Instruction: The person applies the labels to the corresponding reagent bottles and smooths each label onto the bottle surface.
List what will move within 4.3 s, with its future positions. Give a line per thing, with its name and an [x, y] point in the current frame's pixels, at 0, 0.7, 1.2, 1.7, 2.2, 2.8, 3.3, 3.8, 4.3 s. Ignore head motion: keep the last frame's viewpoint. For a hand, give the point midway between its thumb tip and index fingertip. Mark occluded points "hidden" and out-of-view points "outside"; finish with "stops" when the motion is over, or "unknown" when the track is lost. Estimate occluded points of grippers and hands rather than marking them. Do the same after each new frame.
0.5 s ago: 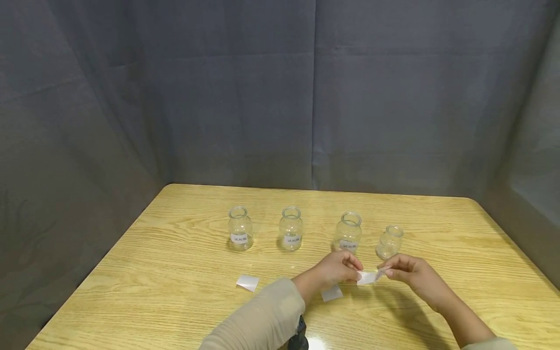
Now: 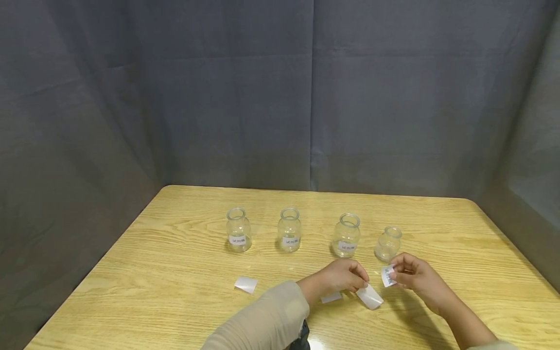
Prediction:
white printed label: [388, 276] [387, 273] [392, 266] [391, 261] [391, 257] [390, 255] [391, 257] [393, 261] [392, 264]
left hand: [363, 277] [373, 265] [380, 258] [380, 253] [379, 251] [377, 248] [379, 250] [380, 250] [378, 256]
right hand: [384, 266] [381, 260] [389, 258] [389, 254] [389, 250] [392, 250] [389, 245] [389, 247] [391, 252]

